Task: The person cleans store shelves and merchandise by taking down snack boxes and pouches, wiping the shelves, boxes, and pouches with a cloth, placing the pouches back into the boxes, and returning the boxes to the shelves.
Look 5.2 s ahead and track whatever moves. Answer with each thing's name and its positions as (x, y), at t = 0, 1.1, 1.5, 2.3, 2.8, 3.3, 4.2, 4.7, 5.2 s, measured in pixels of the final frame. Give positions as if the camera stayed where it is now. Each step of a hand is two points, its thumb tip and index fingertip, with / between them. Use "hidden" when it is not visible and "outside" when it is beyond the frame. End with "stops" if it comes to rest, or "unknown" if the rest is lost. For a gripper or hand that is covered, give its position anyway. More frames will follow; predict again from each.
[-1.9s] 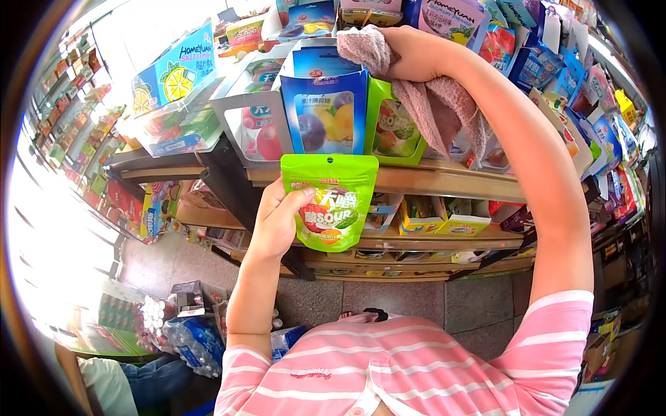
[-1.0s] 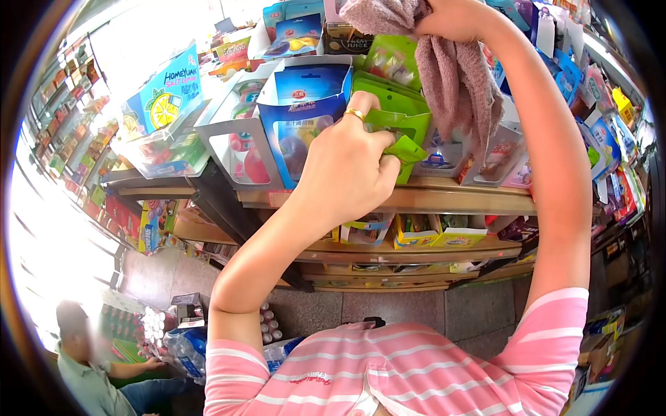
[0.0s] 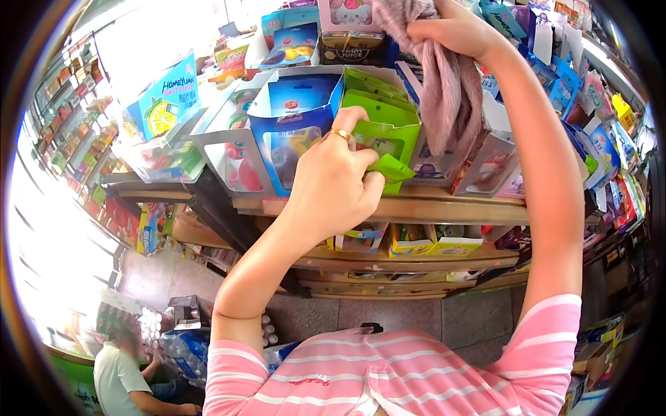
pink cleaning cloth: (445, 83) (439, 101) (511, 128) (533, 152) (411, 191) (402, 176) (391, 177) (391, 216) (399, 277)
green sour candy pouches: (391, 170) (385, 174) (352, 48) (356, 72) (384, 93) (391, 103) (392, 108) (391, 115) (404, 202)
green display box: (383, 133) (383, 133) (383, 133) (383, 133) (383, 133) (383, 133) (373, 135) (369, 172) (380, 231)
left hand: (371, 173)/(367, 167) (358, 168)/(362, 159) (328, 8)/outside (317, 68)/(330, 55) (350, 94)/(351, 82) (370, 118)/(372, 95) (376, 116)/(379, 112) (396, 100)/(402, 89) (401, 163)/(398, 154)
right hand: (407, 44)/(399, 37) (424, 40)/(400, 14) (518, 67)/(504, 29) (546, 119)/(534, 75) (430, 207)/(421, 130) (418, 188)/(419, 129) (409, 190)/(413, 147) (411, 224)/(419, 187) (419, 289)/(422, 258)

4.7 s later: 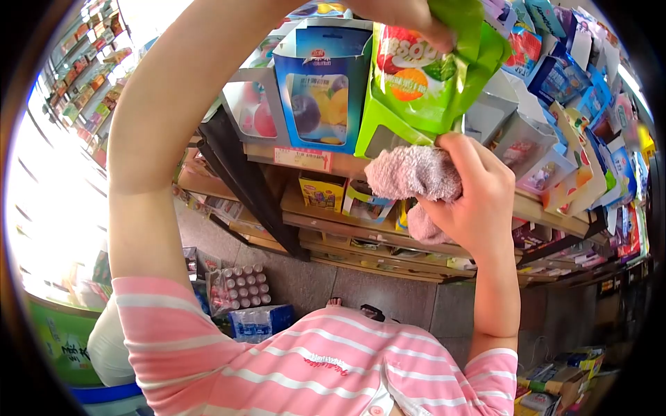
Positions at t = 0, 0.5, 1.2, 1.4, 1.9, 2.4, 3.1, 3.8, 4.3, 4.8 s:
pink cleaning cloth: (411, 177) (409, 245) (424, 232) (422, 258) (401, 274) (436, 320) (472, 364) (484, 380) (479, 345) (446, 329)
green sour candy pouches: (429, 64) (431, 157) (473, 165) (489, 131) (261, 243) (273, 242) (337, 311) (412, 310) (414, 314) (418, 329)
green display box: (395, 125) (398, 187) (445, 152) (430, 168) (404, 181) (425, 242) (467, 338) (511, 352) (473, 327) (451, 284)
left hand: (436, 50)/(443, 42) (435, 114)/(432, 104) (487, 108)/(485, 80) (517, 15)/outside (197, 234)/(185, 207) (241, 230)/(235, 223) (321, 302)/(318, 295) (407, 300)/(405, 294) (406, 309)/(407, 300) (412, 346)/(422, 336)
right hand: (431, 190)/(446, 150) (428, 262)/(438, 227) (432, 239)/(449, 218) (434, 256)/(453, 242) (422, 267)/(426, 261) (448, 315)/(457, 302) (490, 355)/(485, 347) (494, 378)/(493, 369) (488, 342)/(487, 334) (452, 333)/(460, 325)

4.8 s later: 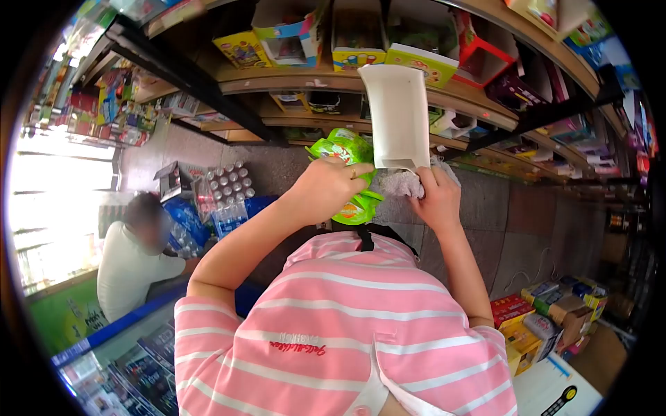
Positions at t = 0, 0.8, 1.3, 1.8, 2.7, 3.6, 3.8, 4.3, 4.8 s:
pink cleaning cloth: (401, 184) (423, 147) (366, 106) (367, 166) (362, 167) (373, 170) (394, 133) (364, 142) (397, 158)
green sour candy pouches: (349, 175) (303, 145) (303, 148) (267, 114) (295, 144) (285, 166) (286, 196) (270, 167) (284, 144)
green display box: (398, 116) (351, 113) (325, 111) (320, 161) (374, 117) (314, 119) (320, 119) (297, 141) (322, 155)
left hand: (343, 200)/(357, 185) (328, 184)/(326, 179) (345, 183)/(341, 180) (317, 159)/(312, 155) (309, 178)/(309, 172) (295, 193)/(299, 183) (264, 215)/(274, 195) (244, 150)/(244, 139) (263, 131)/(259, 123)
right hand: (411, 192)/(419, 177) (421, 109)/(415, 83) (335, 111)/(336, 109) (330, 139)/(325, 142) (352, 141)/(345, 136) (348, 132)/(355, 120) (353, 137)/(355, 125) (330, 166)/(333, 156) (338, 161)/(341, 153)

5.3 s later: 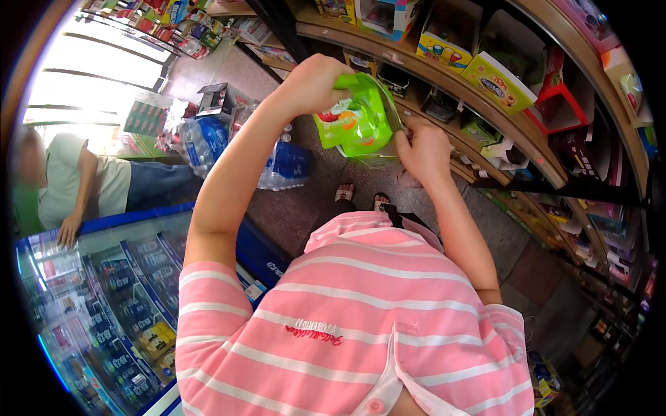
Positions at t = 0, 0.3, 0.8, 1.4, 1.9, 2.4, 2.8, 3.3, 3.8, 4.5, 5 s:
pink cleaning cloth: (409, 175) (399, 174) (404, 170) (401, 141) (384, 21) outside outside outside outside hidden hidden
green sour candy pouches: (354, 116) (366, 130) (367, 115) (352, 54) (248, 6) (181, 19) (180, 24) (179, 10) hidden hidden hidden
green display box: (377, 125) (356, 117) (367, 107) (355, 54) (270, 21) (196, 23) (195, 26) (200, 13) outside hidden hidden
left hand: (349, 92)/(352, 78) (381, 109)/(377, 88) (362, 82)/(360, 45) (352, 112)/(342, 88) (242, 66)/(227, 66) (176, 58)/(170, 60) (169, 61)/(165, 61) (164, 62)/(159, 53) outside unknown
right hand: (399, 132)/(400, 125) (396, 124)/(397, 118) (405, 120)/(404, 113) (397, 76)/(404, 77) outside outside outside outside outside unknown

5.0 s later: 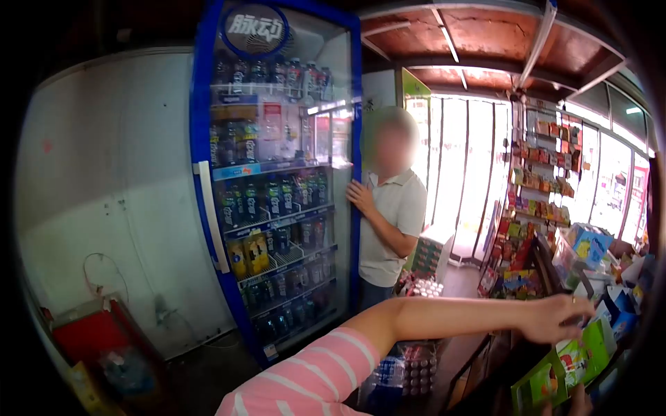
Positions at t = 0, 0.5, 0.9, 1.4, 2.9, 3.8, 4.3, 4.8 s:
pink cleaning cloth: hidden outside outside outside (567, 383) hidden hidden hidden
green sour candy pouches: (574, 359) (584, 368) (578, 380) (577, 374) (598, 349) (617, 347) stops
green display box: (562, 369) (573, 373) (561, 374) (557, 374) (593, 339) (601, 358) (609, 349) (590, 355)
left hand: (569, 342)/(586, 318) (608, 318)/(618, 291) (611, 320)/(617, 298) (559, 297)/(562, 275) (612, 305)/(616, 300) (592, 375)/(617, 347) (592, 379)/(612, 353) unknown
right hand: (546, 406)/(573, 382) (553, 415)/(570, 407) (552, 408)/(563, 404) (543, 405)/(559, 399) (569, 375)/(577, 375) unknown

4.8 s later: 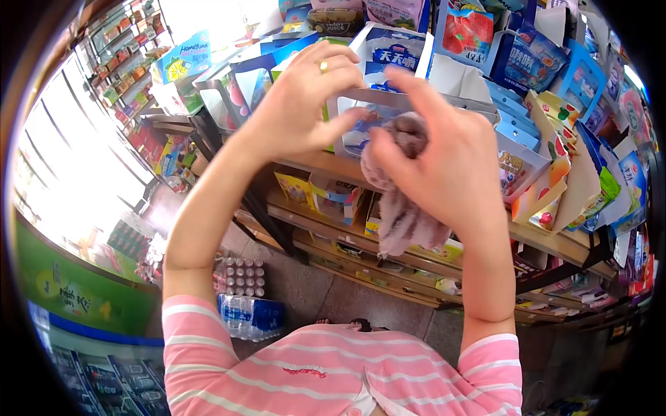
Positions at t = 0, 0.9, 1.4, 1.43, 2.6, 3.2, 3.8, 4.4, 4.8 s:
pink cleaning cloth: (401, 192) (441, 210) (415, 257) (414, 259) (433, 214) (297, 247) (343, 287) (338, 279) (310, 224)
blue and white candy box: (380, 88) (352, 145) (334, 161) (331, 162) (282, 257) (292, 274) (327, 259) (330, 247) (286, 235)
left hand: (356, 112)/(361, 90) (300, 141)/(294, 137) (330, 233)/(323, 223) (330, 238)/(323, 221) (257, 298)/(297, 260) (302, 283)/(296, 260) (321, 290)/(311, 249) (316, 279)/(312, 249) (289, 265)/(278, 242)
right hand: (392, 136)/(408, 120) (440, 164)/(447, 140) (406, 222)/(380, 174) (405, 223)/(378, 180) (452, 172)/(459, 163) (317, 275)/(309, 250) (314, 243)/(314, 236) (313, 242)/(323, 229) (315, 230)/(325, 211)

